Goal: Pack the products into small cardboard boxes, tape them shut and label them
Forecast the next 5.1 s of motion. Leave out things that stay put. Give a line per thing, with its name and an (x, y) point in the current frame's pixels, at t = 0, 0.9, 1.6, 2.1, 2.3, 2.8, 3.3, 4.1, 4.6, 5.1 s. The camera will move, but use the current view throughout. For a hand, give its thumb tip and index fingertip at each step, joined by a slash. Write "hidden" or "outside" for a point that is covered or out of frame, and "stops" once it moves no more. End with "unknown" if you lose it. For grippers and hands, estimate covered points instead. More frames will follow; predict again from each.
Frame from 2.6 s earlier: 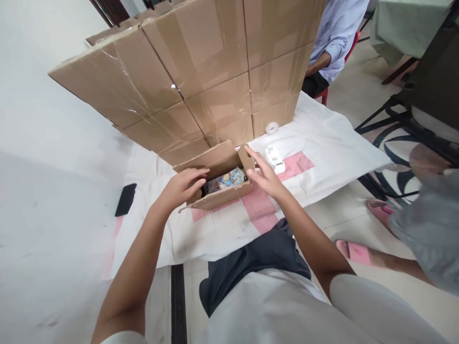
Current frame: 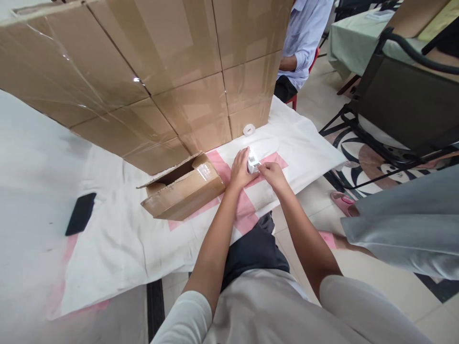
small cardboard box: (183, 189) (183, 189) (183, 189) (177, 193) (180, 191) (181, 190) (179, 190) (182, 194) (306, 150) (283, 93)
strip of clear tape: hidden (258, 175) (183, 218) (163, 198) (161, 197) (168, 187) (167, 189) (167, 189) hidden hidden
left hand: (259, 172)/(249, 147) (262, 169)/(251, 149) (180, 197)/(185, 196) (169, 188)/(168, 178) (171, 185)/(171, 176) (173, 181)/(166, 171) (168, 176)/(167, 172) (177, 209)/(180, 198) (200, 201)/(203, 191) (209, 201)/(213, 194)
right hand: (258, 166)/(264, 173) (261, 175)/(263, 184) (216, 194)/(220, 200) (184, 183)/(179, 169) (183, 182)/(178, 169) (183, 182)/(179, 170) (183, 183)/(180, 172) (211, 198)/(196, 158) (315, 184)/(346, 154) (277, 105)/(297, 87)

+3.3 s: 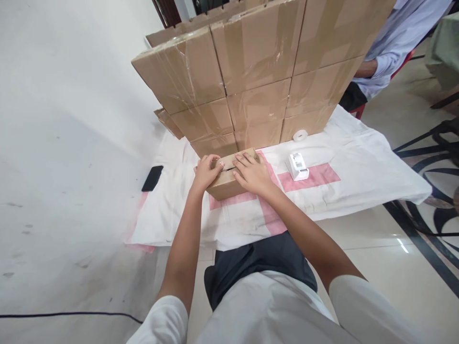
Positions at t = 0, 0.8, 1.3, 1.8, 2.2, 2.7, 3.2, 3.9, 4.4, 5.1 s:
small cardboard box: (229, 177) (233, 179) (374, 166) (352, 104) (348, 107) stops
small cardboard box with torn flaps: (169, 123) (169, 123) (169, 123) (169, 123) (169, 123) (169, 123) (169, 123) (169, 123) (161, 143) (143, 194)
pink and white wipes pack: hidden hidden hidden hidden hidden (184, 132) (184, 132) (187, 129) (186, 127) (210, 179)
small tape roll: (300, 136) (300, 136) (300, 136) (300, 136) (302, 135) (288, 131) (230, 140) (172, 149) hidden hidden
left hand: (222, 163)/(221, 160) (223, 192)/(229, 183) (243, 191)/(248, 183) (248, 195)/(252, 190) (241, 191)/(246, 190) (212, 188)/(216, 187) unknown
right hand: (235, 171)/(232, 162) (256, 190)/(249, 153) (381, 205)/(440, 178) (342, 114)/(373, 97) (297, 137)/(305, 136) (281, 137)/(292, 134) (170, 149)/(170, 140) (187, 140)/(198, 131) (191, 140)/(194, 133) (225, 174)/(221, 170)

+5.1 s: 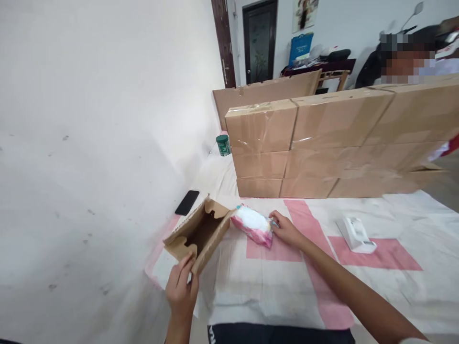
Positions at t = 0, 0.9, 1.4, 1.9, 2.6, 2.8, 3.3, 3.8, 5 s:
small cardboard box with torn flaps: (200, 235) (317, 312) (320, 334) (285, 284) (295, 273) (305, 295) (318, 286) (335, 296) (313, 275)
pink and white wipes pack: (252, 225) (415, 255) (285, 286) (269, 264) (284, 254) (284, 254) (284, 254) (284, 254) hidden
left hand: (193, 259)/(196, 253) (254, 299)/(266, 297) (252, 308)/(266, 304) (248, 303)/(261, 298) (257, 287)/(272, 275) (260, 283)/(274, 260) (264, 258)/(252, 229) (249, 265)/(251, 235) (274, 270)/(271, 249)
right hand: (268, 223)/(264, 216) (431, 267)/(388, 217) (290, 306)/(260, 252) (281, 268)/(259, 256) (298, 259)/(308, 259) (336, 254)/(322, 251) (330, 266)/(330, 234) (338, 291)/(333, 285) (389, 270)/(373, 260)

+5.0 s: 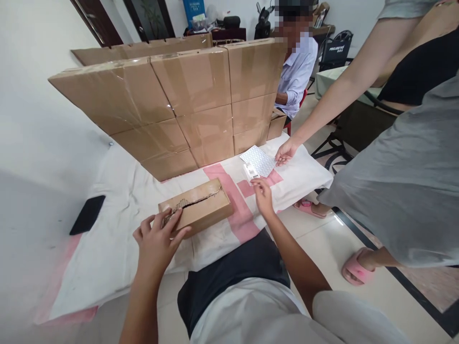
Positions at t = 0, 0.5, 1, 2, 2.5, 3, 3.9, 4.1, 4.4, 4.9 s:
left hand: (184, 223)/(179, 209) (192, 222)/(181, 205) stops
right hand: (254, 183)/(249, 182) (255, 169)/(255, 173) (251, 173)/(254, 172) unknown

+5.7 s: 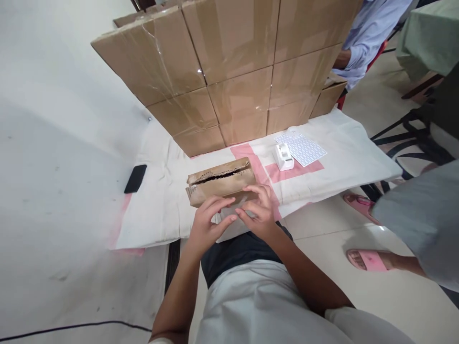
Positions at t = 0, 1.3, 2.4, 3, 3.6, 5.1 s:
sheet of labels: (302, 147) (302, 147) (302, 147) (302, 147) (297, 146) (277, 215)
strip of clear tape: (235, 206) (199, 190) (197, 184) (199, 189) (188, 200) (197, 200)
left hand: (236, 215)/(235, 199) (195, 187)/(190, 175) (187, 188)/(185, 177) (197, 180)/(197, 171) (196, 199)/(183, 176) (268, 202)/(259, 195)
right hand: (236, 206)/(240, 213) (226, 183)/(222, 171) (226, 184)/(223, 170) (226, 184)/(222, 171) (297, 151)/(302, 145) (295, 227)/(286, 221)

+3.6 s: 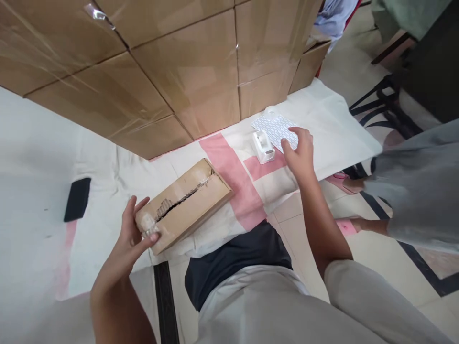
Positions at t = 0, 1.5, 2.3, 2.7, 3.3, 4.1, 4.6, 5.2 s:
sheet of labels: (278, 132) (263, 220) (258, 234) (253, 242) (247, 254) (242, 252) (236, 243) (300, 147)
strip of clear tape: (148, 226) (151, 235) stops
small label sticker: hidden hidden hidden hidden hidden (236, 242) (221, 235) (183, 230)
left hand: (158, 227)/(134, 197) (250, 218)/(238, 207) (250, 237)/(248, 225) (251, 243)/(252, 229) (244, 249)/(248, 232) (234, 247)/(238, 235) (218, 244)/(220, 232) (180, 234)/(186, 225)
right hand: (279, 141)/(284, 132) (284, 239)/(273, 228) (259, 233)/(254, 239) (260, 249)/(247, 258) (251, 249)/(240, 258) (244, 249)/(233, 255) (250, 243)/(238, 247) (312, 118)/(303, 115)

